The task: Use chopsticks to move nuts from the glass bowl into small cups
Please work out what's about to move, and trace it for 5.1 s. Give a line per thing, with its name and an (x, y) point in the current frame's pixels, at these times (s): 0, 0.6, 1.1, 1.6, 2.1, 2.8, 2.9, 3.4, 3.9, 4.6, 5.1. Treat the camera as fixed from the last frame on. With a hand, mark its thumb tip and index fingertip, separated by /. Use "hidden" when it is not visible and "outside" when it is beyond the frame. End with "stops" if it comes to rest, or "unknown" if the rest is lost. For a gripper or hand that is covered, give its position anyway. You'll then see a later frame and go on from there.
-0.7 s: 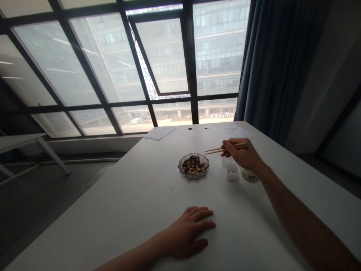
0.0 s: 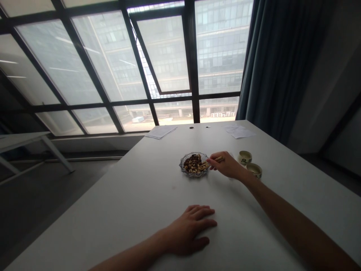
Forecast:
wooden chopsticks: (212, 163) (213, 162) (212, 163) (218, 156) (263, 137) (254, 134) (250, 134) (226, 136) (215, 142) (211, 148) (207, 151)
small pale nut: hidden hidden hidden (203, 159) (244, 145) hidden hidden hidden hidden hidden hidden
left hand: (207, 246)/(219, 226) (207, 246)/(219, 227) (207, 246)/(219, 226) (207, 245)/(219, 226) (207, 245)/(219, 227) (206, 245)/(218, 226) (208, 243)/(218, 226) (208, 235)/(217, 225) stops
right hand: (207, 160)/(210, 167) (207, 157)/(212, 166) (206, 160)/(211, 168) (212, 151)/(215, 159) (256, 129)/(257, 136) (247, 126)/(248, 134) (244, 126)/(243, 134) (221, 125)/(221, 134) (214, 130)/(214, 139) (206, 139)/(209, 146) (201, 146)/(205, 153)

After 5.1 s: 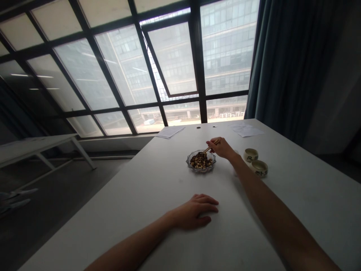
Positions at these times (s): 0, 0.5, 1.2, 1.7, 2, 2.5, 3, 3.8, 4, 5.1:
wooden chopsticks: (212, 147) (211, 148) (216, 145) (255, 136) (252, 138) (249, 137) (240, 144) (219, 161) (218, 164) (218, 167)
dark nut: hidden hidden (204, 156) (235, 150) (234, 151) (233, 149) hidden hidden hidden hidden
right hand: (205, 142)/(210, 149) (205, 145)/(210, 150) (213, 136)/(216, 142) (254, 127)/(253, 133) (247, 130)/(249, 133) (244, 131)/(246, 132) (235, 143)/(238, 141) (219, 160)/(217, 161) (220, 160)/(217, 162) (218, 164)/(216, 167)

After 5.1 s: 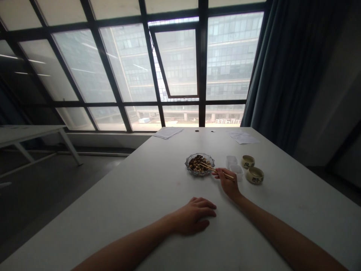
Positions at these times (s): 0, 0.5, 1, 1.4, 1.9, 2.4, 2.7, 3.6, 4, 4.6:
wooden chopsticks: (217, 171) (217, 170) (240, 158) (259, 150) (255, 153) (232, 158) (221, 166) (222, 169) (231, 159) (259, 156)
dark nut: hidden (202, 159) (224, 145) (236, 140) hidden hidden hidden hidden hidden hidden
dark nut: hidden hidden hidden hidden hidden hidden hidden hidden (211, 153) (232, 156)
right hand: (218, 168)/(215, 171) (219, 170)/(215, 172) (241, 155)/(237, 158) (262, 145)/(257, 149) (255, 147)/(254, 151) (233, 153)/(230, 157) (222, 162)/(220, 166) (222, 165)/(219, 168) (235, 154)/(232, 158) (262, 151)/(260, 153)

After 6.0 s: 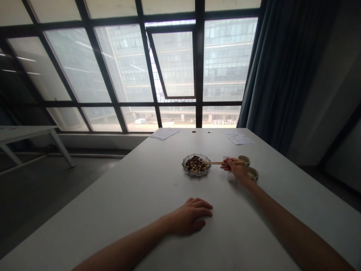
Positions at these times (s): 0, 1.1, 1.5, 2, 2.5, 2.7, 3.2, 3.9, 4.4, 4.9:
wooden chopsticks: (224, 163) (226, 162) (219, 167) (217, 168) (219, 166) (226, 159) (253, 151) (249, 149) (219, 164) (217, 167)
dark nut: hidden hidden hidden hidden hidden (204, 155) (226, 150) hidden hidden hidden
right hand: (224, 157)/(224, 161) (227, 157)/(226, 161) (219, 162)/(218, 166) (218, 164)/(217, 167) (220, 162)/(218, 165) (229, 153)/(228, 157) (257, 147)/(255, 148) (250, 144)/(249, 146) (218, 159)/(219, 163) (217, 162)/(216, 166)

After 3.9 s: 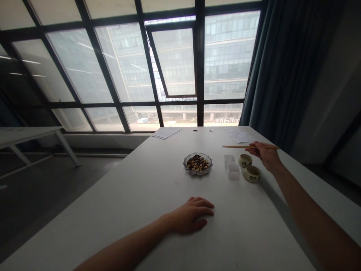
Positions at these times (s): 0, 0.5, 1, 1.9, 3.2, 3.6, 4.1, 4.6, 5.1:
wooden chopsticks: (251, 148) (220, 163) (218, 165) (261, 149) (220, 163) stops
right hand: (253, 142)/(251, 144) (220, 157)/(221, 162) (219, 161)/(218, 165) (262, 145)/(260, 145) (219, 159)/(219, 163) (218, 161)/(218, 165) (220, 159)/(220, 164) (218, 162)/(218, 165) (218, 161)/(218, 165)

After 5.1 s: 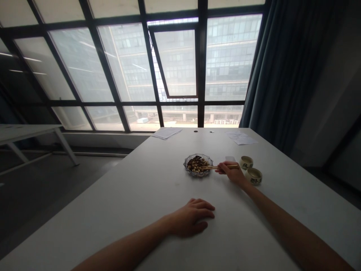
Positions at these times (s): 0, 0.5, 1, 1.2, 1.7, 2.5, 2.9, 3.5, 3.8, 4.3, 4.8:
wooden chopsticks: (219, 167) (227, 160) (277, 152) (278, 155) (274, 146) (219, 166) stops
small pale nut: hidden (205, 160) (246, 153) (248, 157) hidden hidden hidden hidden hidden hidden hidden
right hand: (219, 163)/(219, 167) (228, 155)/(228, 159) (278, 147)/(279, 147) (279, 152)/(279, 151) (278, 142)/(278, 143) (221, 160)/(219, 165) (220, 162)/(218, 167) stops

